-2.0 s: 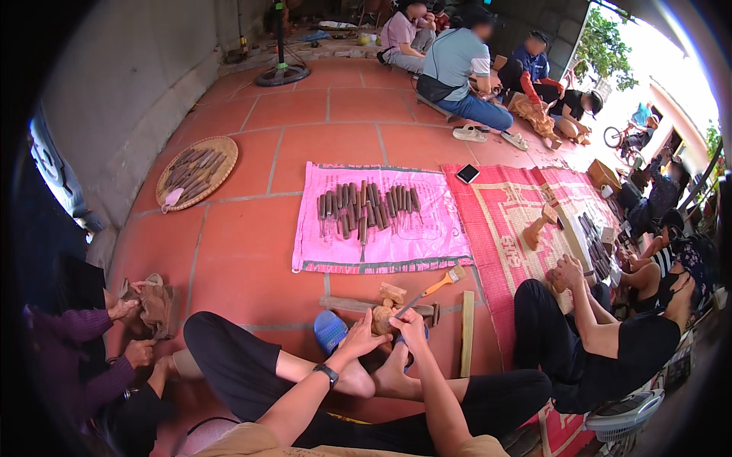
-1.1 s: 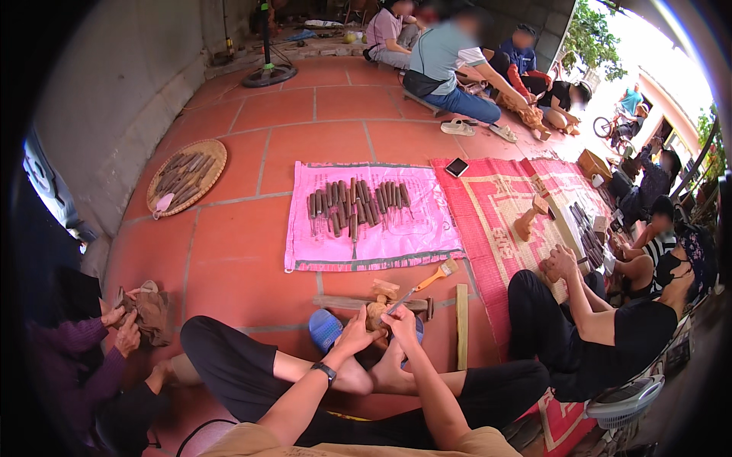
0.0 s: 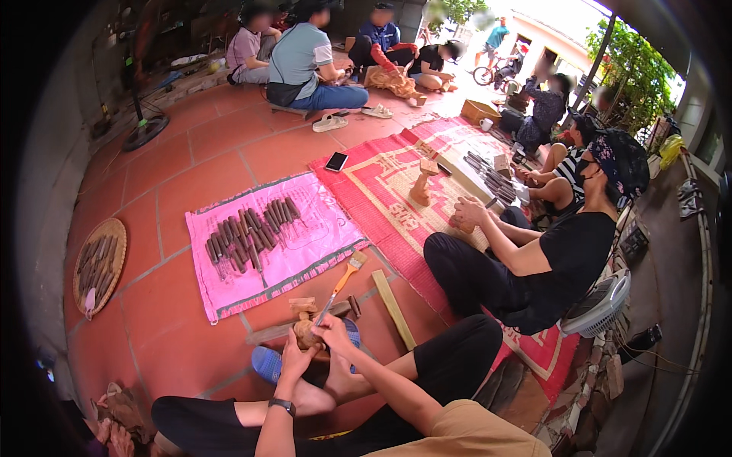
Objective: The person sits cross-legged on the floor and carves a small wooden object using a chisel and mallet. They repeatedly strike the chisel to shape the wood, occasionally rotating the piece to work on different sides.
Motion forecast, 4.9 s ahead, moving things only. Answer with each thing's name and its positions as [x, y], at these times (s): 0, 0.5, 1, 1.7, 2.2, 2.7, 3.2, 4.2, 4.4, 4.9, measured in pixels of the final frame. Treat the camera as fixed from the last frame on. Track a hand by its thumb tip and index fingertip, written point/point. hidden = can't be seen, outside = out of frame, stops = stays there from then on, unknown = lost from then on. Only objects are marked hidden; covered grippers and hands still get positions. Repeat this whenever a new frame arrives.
flat metal carving blade: [324, 310] [330, 306] [320, 315] [328, 312] [327, 308] [330, 305] [308, 313] [310, 313] [307, 306] [314, 304]

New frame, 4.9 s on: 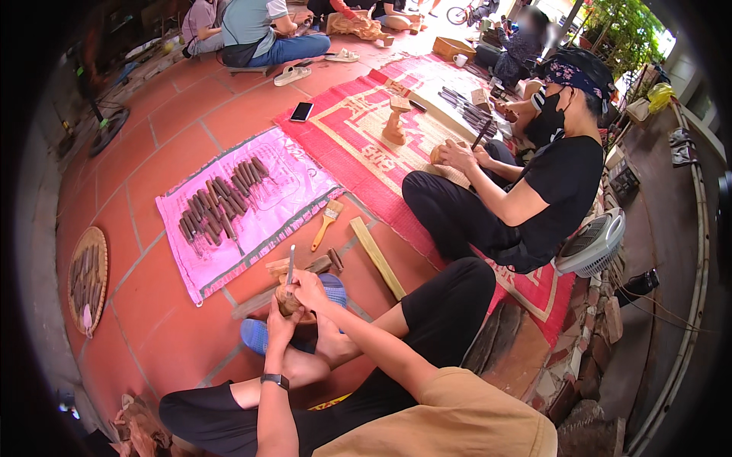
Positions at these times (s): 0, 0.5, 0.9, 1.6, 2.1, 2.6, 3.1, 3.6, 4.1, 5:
flat metal carving blade: [291, 265] [288, 273] [300, 263] [306, 260] [305, 261] [298, 267] [301, 262] [289, 272] [297, 266] [288, 267]
left hand: [302, 310]/[277, 292] [303, 310]/[277, 293] [303, 308]/[274, 292] [301, 305]/[282, 297] [291, 300]/[276, 294] [280, 302]/[276, 297] [282, 301]/[278, 296] [281, 302]/[276, 297] stops

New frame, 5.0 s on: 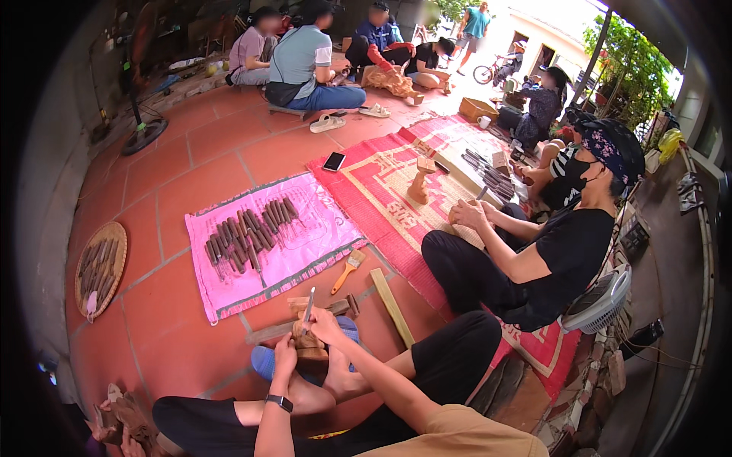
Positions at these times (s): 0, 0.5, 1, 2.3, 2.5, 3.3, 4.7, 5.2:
left hand: [291, 338]/[289, 331] [277, 333]/[281, 334] [321, 355]/[292, 334] stops

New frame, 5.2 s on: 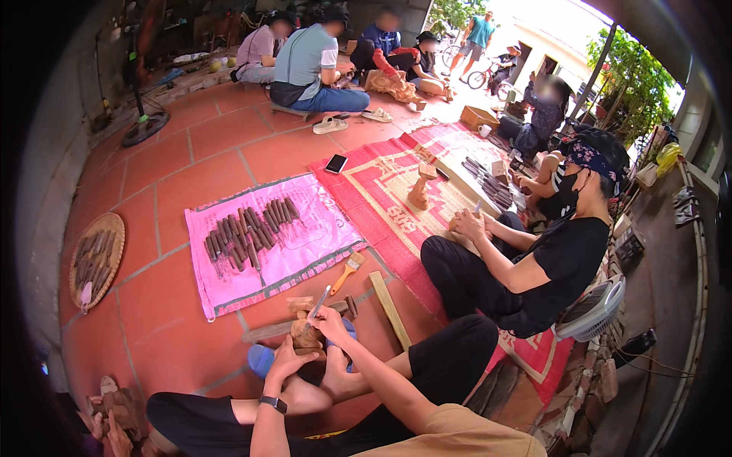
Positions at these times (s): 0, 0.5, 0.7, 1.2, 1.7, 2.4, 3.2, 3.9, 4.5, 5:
flat metal carving blade: [319, 303] [311, 309] [307, 311] [314, 306] [320, 299] [341, 296] [307, 260] stops
right hand: [309, 322]/[309, 320] [304, 331]/[306, 328] [302, 333]/[304, 329] [306, 325]/[307, 324] [308, 320]/[309, 317] [327, 302]/[328, 301] [345, 275]/[345, 269] [351, 298]/[354, 292] [300, 313]/[300, 313] [300, 323]/[301, 323]

